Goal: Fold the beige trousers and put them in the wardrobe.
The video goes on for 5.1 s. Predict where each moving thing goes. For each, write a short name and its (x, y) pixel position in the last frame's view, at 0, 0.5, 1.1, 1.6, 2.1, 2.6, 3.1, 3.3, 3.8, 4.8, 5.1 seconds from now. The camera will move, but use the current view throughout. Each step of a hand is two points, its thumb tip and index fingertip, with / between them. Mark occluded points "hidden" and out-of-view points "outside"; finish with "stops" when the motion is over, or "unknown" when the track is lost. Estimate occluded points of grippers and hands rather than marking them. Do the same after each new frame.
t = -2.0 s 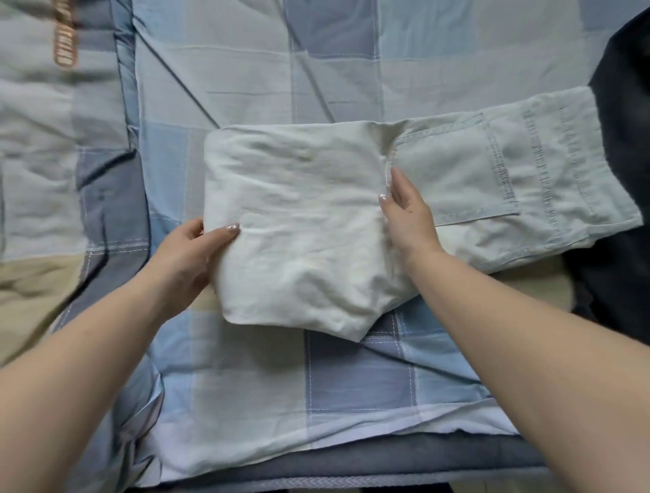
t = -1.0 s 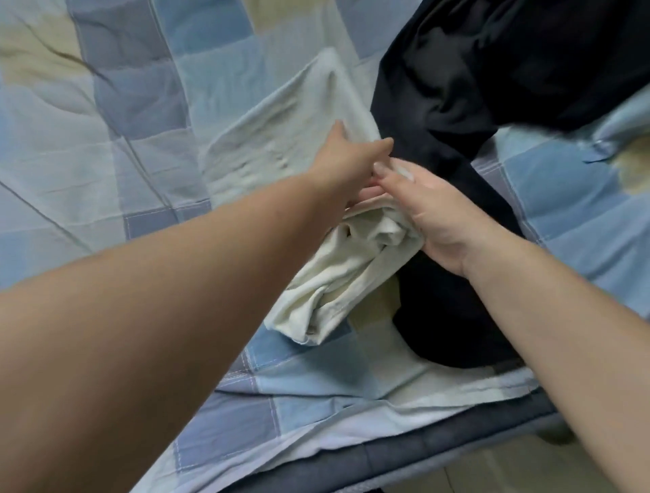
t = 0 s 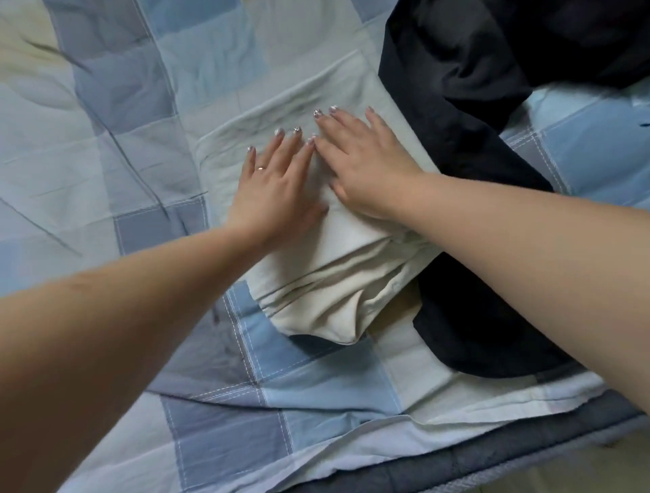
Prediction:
beige trousers: (325, 208) (322, 197) (322, 201) (280, 307) outside hidden hidden hidden hidden hidden hidden
left hand: (324, 199)/(305, 138) (327, 247)/(310, 201) (261, 224)/(253, 228) (207, 310)/(213, 308) outside/(78, 458) unknown
right hand: (327, 169)/(314, 123) (345, 209)/(345, 164) (366, 149)/(379, 152) (336, 303)/(336, 304) outside unknown

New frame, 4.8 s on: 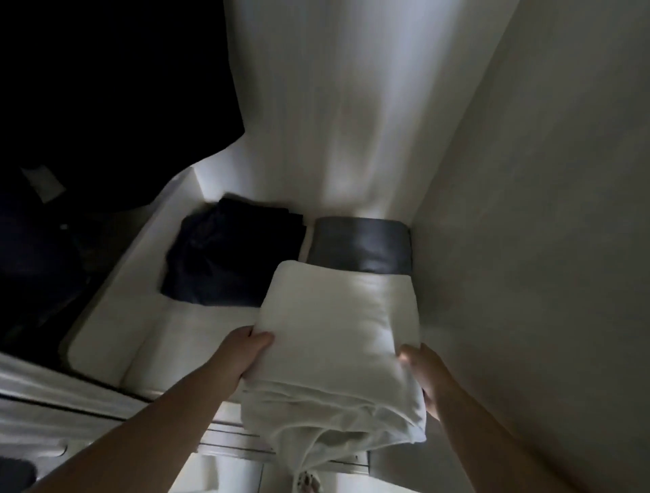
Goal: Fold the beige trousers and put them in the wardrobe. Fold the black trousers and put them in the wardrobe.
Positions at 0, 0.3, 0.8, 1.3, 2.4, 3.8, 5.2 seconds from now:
beige trousers: (337, 356) (345, 305) (365, 258) (362, 263) (356, 261) hidden hidden
left hand: (278, 336)/(276, 335) (288, 290)/(295, 291) (318, 258)/(321, 251) (346, 245)/(337, 216) (341, 280)/(331, 260) unknown
right hand: (396, 357)/(388, 350) (392, 293)/(393, 295) (403, 248)/(408, 251) (380, 234)/(397, 214) (381, 275)/(394, 269) unknown

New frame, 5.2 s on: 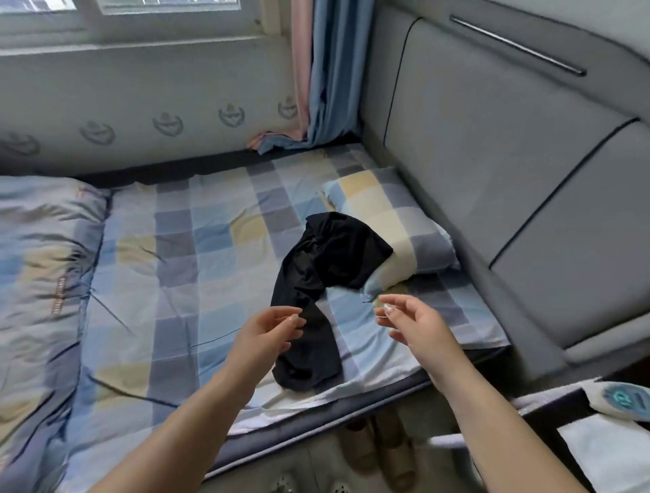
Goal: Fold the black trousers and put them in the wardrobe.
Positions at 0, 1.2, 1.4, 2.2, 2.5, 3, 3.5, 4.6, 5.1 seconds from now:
black trousers: (317, 274) (332, 251) (335, 248) (319, 235) (294, 229) (260, 192) (194, 180) outside outside
left hand: (295, 318)/(303, 314) (363, 265)/(349, 254) (368, 263)/(355, 244) (313, 190)/(316, 196) (259, 169)/(263, 174) (230, 138)/(228, 137) outside outside outside
right hand: (388, 306)/(378, 298) (380, 250)/(396, 242) (366, 249)/(365, 246) (308, 244)/(305, 237) (289, 206)/(287, 206) (221, 94)/(221, 91) (209, 151)/(219, 177) outside outside

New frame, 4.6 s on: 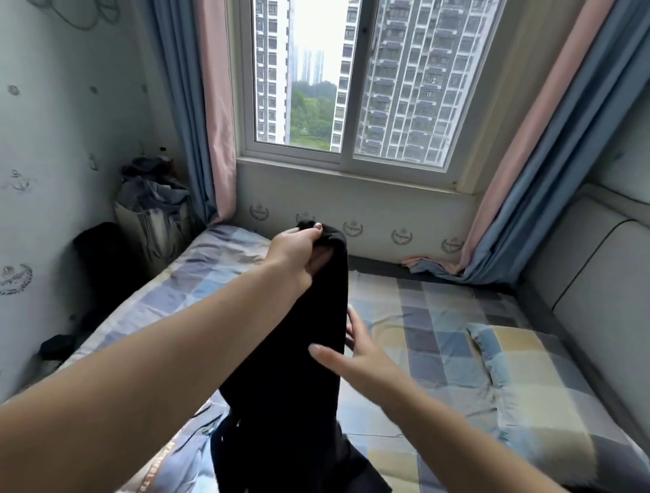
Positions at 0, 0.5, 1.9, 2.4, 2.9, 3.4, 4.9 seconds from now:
black trousers: (289, 376) (298, 351) (297, 309) (263, 281) (286, 280) (533, 266) (136, 400)
left hand: (321, 227)/(322, 226) (326, 159)/(325, 160) (330, 135)/(315, 127) (238, 105)/(225, 99) (153, 113)/(141, 100) (410, 125)/(395, 124) (11, 396)/(3, 407)
right hand: (309, 347)/(329, 309) (280, 284)/(345, 239) (313, 361)/(326, 306) (387, 352)/(378, 359) (453, 164)/(452, 156) outside (161, 309)/(150, 306)

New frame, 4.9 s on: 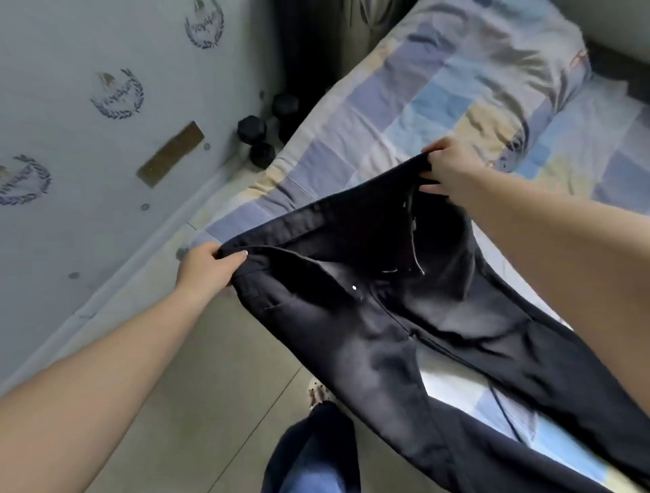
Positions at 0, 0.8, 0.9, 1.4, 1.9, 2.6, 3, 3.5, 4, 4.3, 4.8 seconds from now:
black trousers: (406, 335) (365, 293) (354, 293) (373, 289) (416, 342) (566, 416) (559, 411) (597, 437) (544, 400) (554, 400) (549, 407)
left hand: (248, 252)/(240, 259) (298, 242)/(305, 237) (295, 241)/(303, 233) (289, 233)/(297, 231) (448, 314)/(460, 317) outside outside outside outside outside outside
right hand: (432, 163)/(418, 153) (329, 254)/(331, 242) (341, 243)/(344, 231) (329, 254)/(326, 246) (515, 376)/(515, 366) outside outside outside outside outside outside

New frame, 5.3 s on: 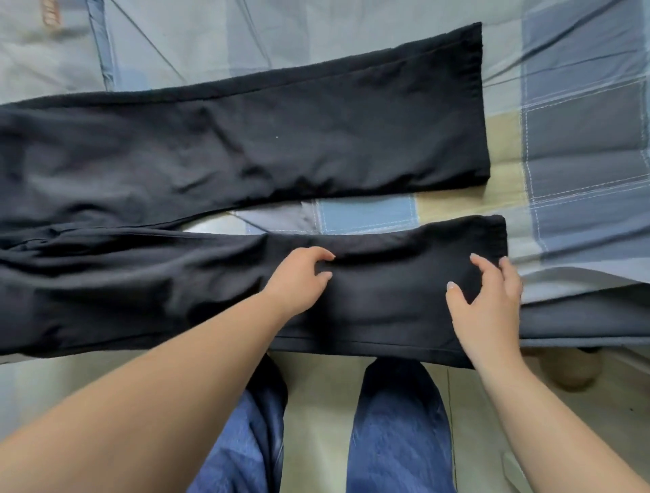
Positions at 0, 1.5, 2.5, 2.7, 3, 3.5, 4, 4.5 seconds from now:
black trousers: (213, 213) (27, 252) outside outside (28, 190) (37, 190) (54, 195) outside
left hand: (327, 271)/(333, 254) outside outside outside outside outside outside outside
right hand: (452, 281)/(472, 253) outside outside outside outside outside outside outside

